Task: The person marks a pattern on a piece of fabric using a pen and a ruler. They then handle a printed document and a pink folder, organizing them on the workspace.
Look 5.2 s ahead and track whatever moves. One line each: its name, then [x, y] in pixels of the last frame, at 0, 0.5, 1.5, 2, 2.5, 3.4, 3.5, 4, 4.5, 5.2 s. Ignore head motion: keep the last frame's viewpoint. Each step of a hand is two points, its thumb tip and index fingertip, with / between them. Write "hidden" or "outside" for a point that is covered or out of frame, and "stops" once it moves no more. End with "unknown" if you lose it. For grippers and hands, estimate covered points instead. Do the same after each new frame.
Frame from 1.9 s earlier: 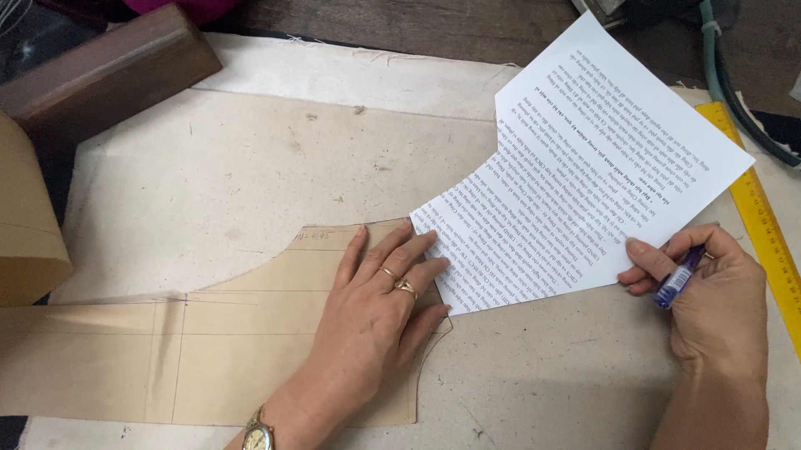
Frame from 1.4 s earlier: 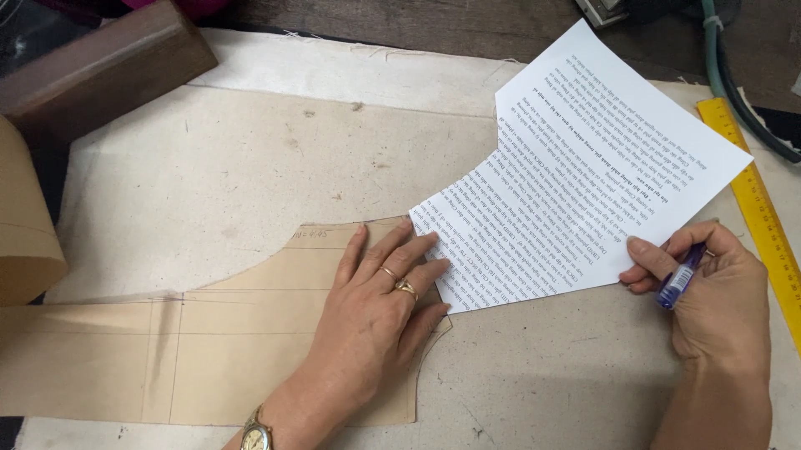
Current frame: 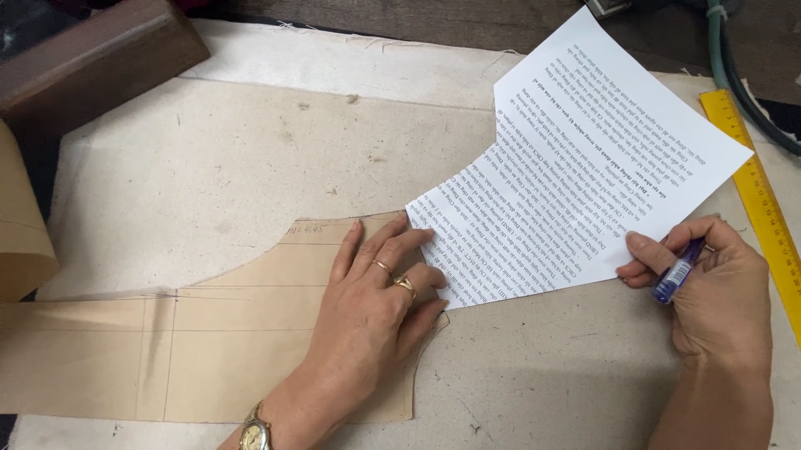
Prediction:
white printed paper pattern piece: [579, 175] [579, 175] [579, 175] [581, 173] [582, 171] [579, 168] [578, 166] [577, 167] [573, 170] [555, 172]
blue ballpoint pen: [681, 269] [680, 268] [679, 267] [680, 266] [678, 267] [678, 260] [679, 258] [681, 257] [672, 259] [679, 247]
right hand: [627, 235]/[662, 239] [628, 236]/[665, 241] [627, 235]/[666, 242] [628, 234]/[664, 240] [628, 233]/[663, 240] [628, 225]/[660, 232] [628, 224]/[659, 232] [634, 225]/[662, 230] [626, 228]/[657, 234] [635, 220]/[661, 233]

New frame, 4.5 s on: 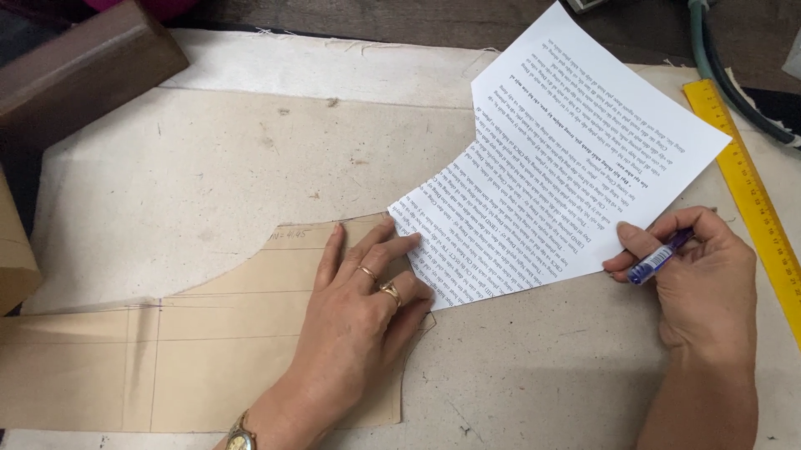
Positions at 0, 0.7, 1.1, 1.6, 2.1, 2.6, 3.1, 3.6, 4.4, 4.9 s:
white printed paper pattern piece: [558, 167] [541, 170] [538, 176] [534, 176] [539, 179] [543, 177] [550, 170] [545, 173] [551, 168] [555, 164]
blue ballpoint pen: [663, 254] [670, 241] [705, 253] [630, 241] [650, 238] [639, 241] [625, 227] [623, 223] [698, 241] [704, 233]
left hand: [430, 304]/[421, 299] [424, 305]/[419, 295] [429, 302]/[418, 296] [428, 304]/[418, 296] [424, 310]/[415, 303] [425, 316]/[418, 306] [430, 313]/[422, 302] [432, 301]/[424, 285] [400, 317]/[418, 298] [412, 319]/[419, 297]
right hand: [616, 224]/[647, 229] [625, 216]/[651, 228] [676, 192]/[678, 210] [593, 204]/[589, 211] [625, 196]/[623, 214] [612, 207]/[614, 222] [600, 203]/[613, 217] [601, 195]/[617, 209] [657, 222]/[684, 226] [649, 212]/[677, 220]

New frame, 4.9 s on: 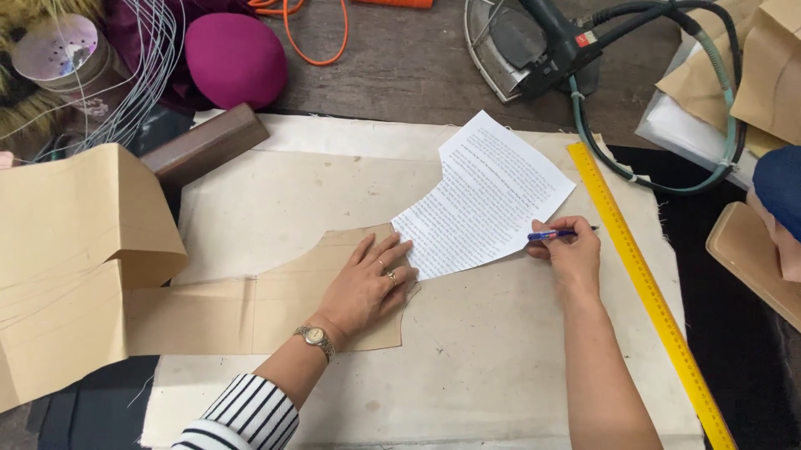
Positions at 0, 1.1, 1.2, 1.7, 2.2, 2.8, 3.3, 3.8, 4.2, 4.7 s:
white printed paper pattern piece: [483, 196] [477, 173] [475, 173] [473, 174] [472, 176] [466, 175] [467, 177] [463, 186] stops
blue ballpoint pen: [561, 233] [537, 222] [535, 221] [533, 218] [532, 219] [529, 216] [529, 215] [537, 217] stops
right hand: [533, 222]/[550, 226] [508, 214]/[525, 214] [507, 214]/[525, 214] [506, 211]/[523, 212] [506, 210]/[522, 212] [504, 208]/[520, 210] [503, 208]/[520, 210] [515, 206]/[528, 211] [514, 211]/[528, 214] [512, 214]/[526, 216]

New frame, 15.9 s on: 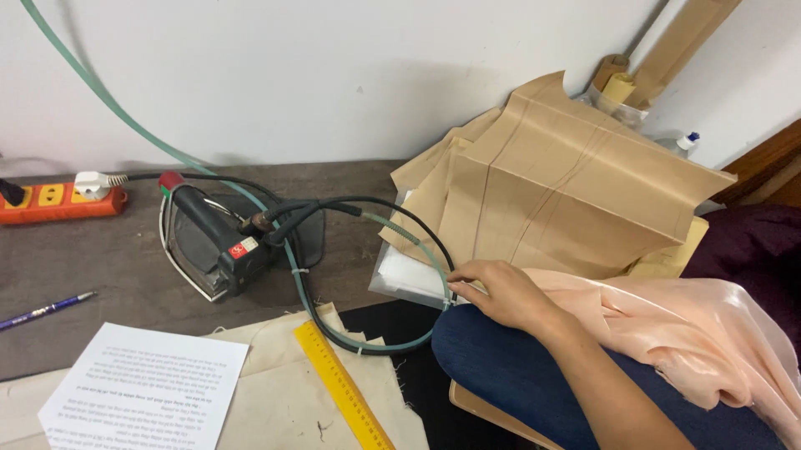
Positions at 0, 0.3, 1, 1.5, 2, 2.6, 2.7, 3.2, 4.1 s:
black and green iron cord and hose: [394, 349] [398, 348] [411, 294] [414, 285] [422, 250] [406, 235] [406, 237] [410, 250] [410, 250]
clear plastic folder with white sheets: [413, 271] [413, 271] [413, 271] [413, 271] [413, 271] [444, 263] [444, 264] [447, 269] [458, 275]
right hand: [452, 284]/[446, 279] [461, 284]/[461, 299] [452, 209]/[454, 213] [454, 289]/[446, 293] [452, 298]/[445, 289] [452, 271]/[444, 254] [453, 270]/[445, 252] [454, 270]/[447, 254] [446, 266]/[443, 252]

